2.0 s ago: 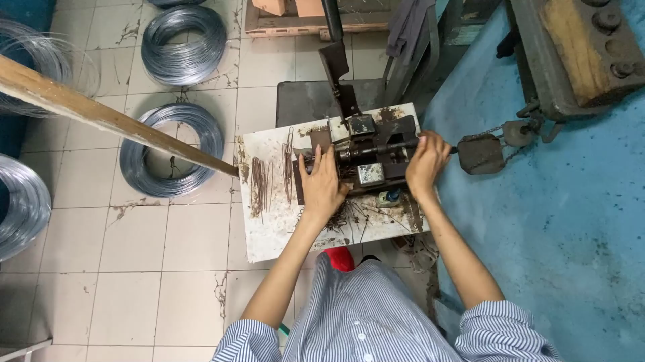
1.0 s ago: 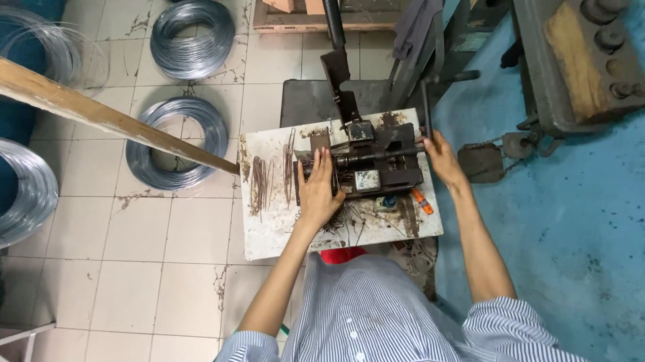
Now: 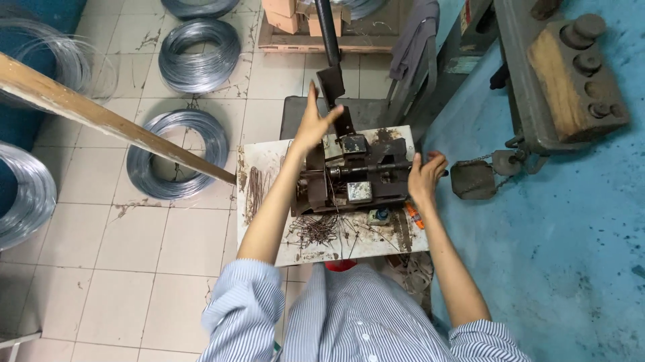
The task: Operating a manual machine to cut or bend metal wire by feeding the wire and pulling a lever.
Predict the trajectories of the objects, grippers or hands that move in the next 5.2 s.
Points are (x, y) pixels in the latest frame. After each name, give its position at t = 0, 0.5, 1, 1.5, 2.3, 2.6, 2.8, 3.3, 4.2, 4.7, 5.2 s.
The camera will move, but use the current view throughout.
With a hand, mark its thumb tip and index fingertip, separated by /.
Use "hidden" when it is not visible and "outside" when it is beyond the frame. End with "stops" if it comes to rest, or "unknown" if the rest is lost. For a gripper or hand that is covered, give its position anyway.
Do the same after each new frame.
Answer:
black lever with clamp plate: (334, 62) (351, 85) (362, 189) (365, 195) (364, 192) (364, 190) (364, 190) (364, 191) (362, 186) stops
black metal crank handle: (421, 169) (419, 170) (418, 170) (419, 170) (421, 174) (418, 181) (423, 192) (435, 156) (419, 182) (435, 189) (431, 132)
left hand: (346, 105)/(312, 81) (376, 121)/(339, 74) (395, 236)/(388, 238) (391, 291)/(396, 250) (410, 242)/(400, 225) (405, 241)/(399, 222) (399, 237)/(398, 220) (403, 240)/(387, 246) (409, 232)/(409, 207) (405, 234)/(419, 203) (422, 237)/(416, 213)
right hand: (418, 155)/(428, 154) (417, 157)/(422, 156) (416, 158)/(418, 159) (417, 157)/(420, 157) (417, 185)/(423, 174) (424, 208)/(424, 197) (439, 223)/(436, 216) (483, 132)/(482, 140) (432, 208)/(427, 201) (472, 200)/(474, 207) (451, 107)/(464, 87)

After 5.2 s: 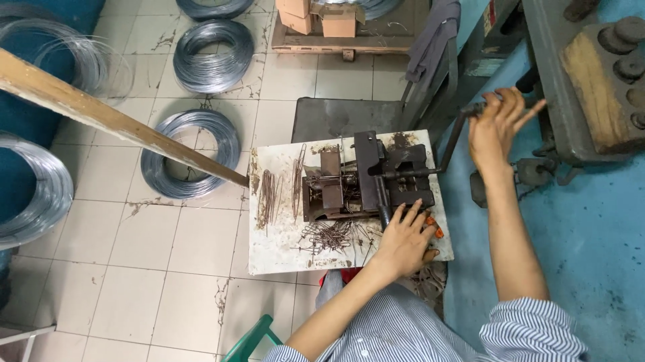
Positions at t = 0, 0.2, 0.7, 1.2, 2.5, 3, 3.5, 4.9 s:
black metal crank handle: (453, 141) (439, 137) (437, 188) (464, 192) (442, 191) (463, 192) (456, 139) (464, 194)
left hand: (442, 252)/(435, 226) (437, 249)/(431, 228) (425, 241)/(426, 220) (430, 269)/(431, 232) (427, 238)/(423, 219) (421, 247)/(436, 211) (408, 235)/(438, 199) (420, 246)/(431, 212)
right hand: (474, 115)/(490, 94) (443, 123)/(452, 94) (446, 216)/(443, 209) (505, 200)/(510, 205) (454, 217)/(451, 216) (504, 199)/(516, 206) (472, 108)/(499, 91) (507, 192)/(511, 206)

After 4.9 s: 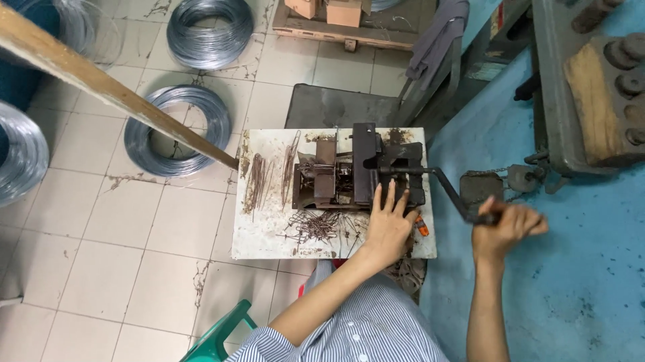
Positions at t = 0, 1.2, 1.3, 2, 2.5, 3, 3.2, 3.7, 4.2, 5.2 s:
black lever with clamp plate: (375, 188) (376, 187) (377, 185) (379, 190) (390, 179) (361, 54) (362, 51) (361, 57) stops
black metal crank handle: (453, 195) (432, 183) (432, 191) (429, 186) (439, 187) (439, 187) (439, 187) (438, 178) (438, 183) (453, 178)
left hand: (405, 242)/(420, 209) (419, 231)/(416, 209) (418, 229)/(415, 209) (393, 201)/(395, 179) (348, 176)/(334, 156) (344, 179)/(334, 153) (343, 180)/(334, 154) (341, 186)/(333, 158) (342, 187)/(334, 159) (349, 186)/(334, 155)
right hand: (495, 197)/(497, 210) (431, 205)/(426, 191) (430, 214)/(430, 208) (435, 222)/(453, 200) (380, 188)/(395, 175) (360, 26)/(367, 11) (360, 49)/(369, 23) (443, 155)/(436, 163) (434, 157)/(431, 176) (466, 160)/(461, 163)

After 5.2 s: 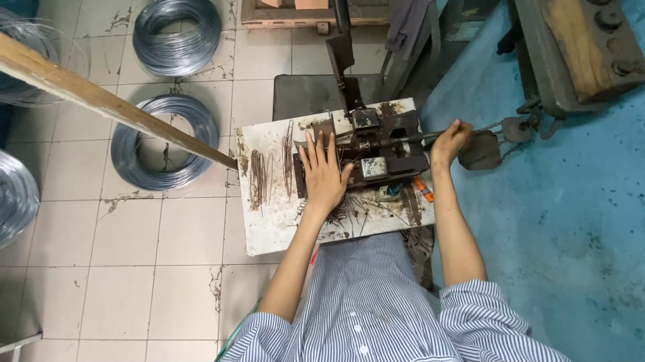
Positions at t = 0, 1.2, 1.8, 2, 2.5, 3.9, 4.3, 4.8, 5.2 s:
left hand: (352, 163)/(332, 135) (317, 153)/(318, 151) (317, 154)/(317, 151) (318, 154)/(318, 151) (319, 152)/(317, 145) (295, 166)/(302, 155) (288, 194)/(286, 183) (306, 180)/(299, 171) (291, 197)/(285, 193)
right hand: (460, 119)/(456, 124) (345, 150)/(346, 151) (345, 149)/(349, 152) (347, 149)/(349, 151) (348, 150)/(349, 150) (354, 152)/(355, 146) (353, 148)/(355, 146) (355, 148)/(355, 149) (354, 148)/(349, 149)

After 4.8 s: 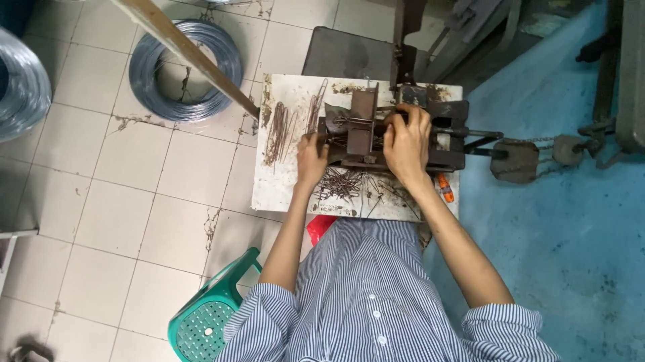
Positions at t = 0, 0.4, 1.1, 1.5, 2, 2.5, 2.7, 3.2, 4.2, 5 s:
thin looped wire piece: hidden hidden hidden (279, 147) (342, 118) (380, 117) (379, 119) (372, 120) (382, 127) (376, 125)
left hand: (327, 147)/(321, 136) (306, 160)/(300, 155) (292, 154)/(287, 151) (292, 148)/(289, 151) (334, 122)/(338, 119) (350, 115)/(352, 104) (347, 123)/(344, 111) (347, 139)/(347, 107) (348, 149)/(371, 125) (380, 156)/(373, 122)
right hand: (391, 127)/(390, 127) (392, 126)/(386, 126) (334, 180)/(330, 177) (333, 175)/(325, 173) (354, 123)/(368, 97) (401, 124)/(405, 122) (406, 126)/(409, 122) (396, 126)/(399, 125) (401, 137)/(404, 135) (373, 185)/(372, 179)

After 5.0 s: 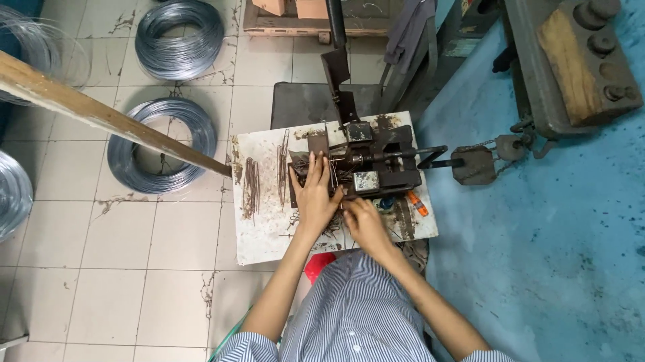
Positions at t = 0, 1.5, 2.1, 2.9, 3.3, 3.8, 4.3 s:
black metal crank handle: (431, 157) (436, 159) (435, 159) (428, 158) (430, 154) (434, 111) (425, 157)
left hand: (342, 187)/(328, 159) (340, 190)/(338, 161) (339, 189)/(338, 162) (337, 188)/(332, 148) (338, 190)/(332, 152) (342, 190)/(329, 150) (342, 169)/(323, 136)
right hand: (344, 215)/(344, 209) (432, 139)/(435, 146) (433, 138)/(438, 145) (424, 140)/(427, 150) (422, 140)/(429, 152) (418, 145)/(424, 129) (422, 142)/(424, 161)

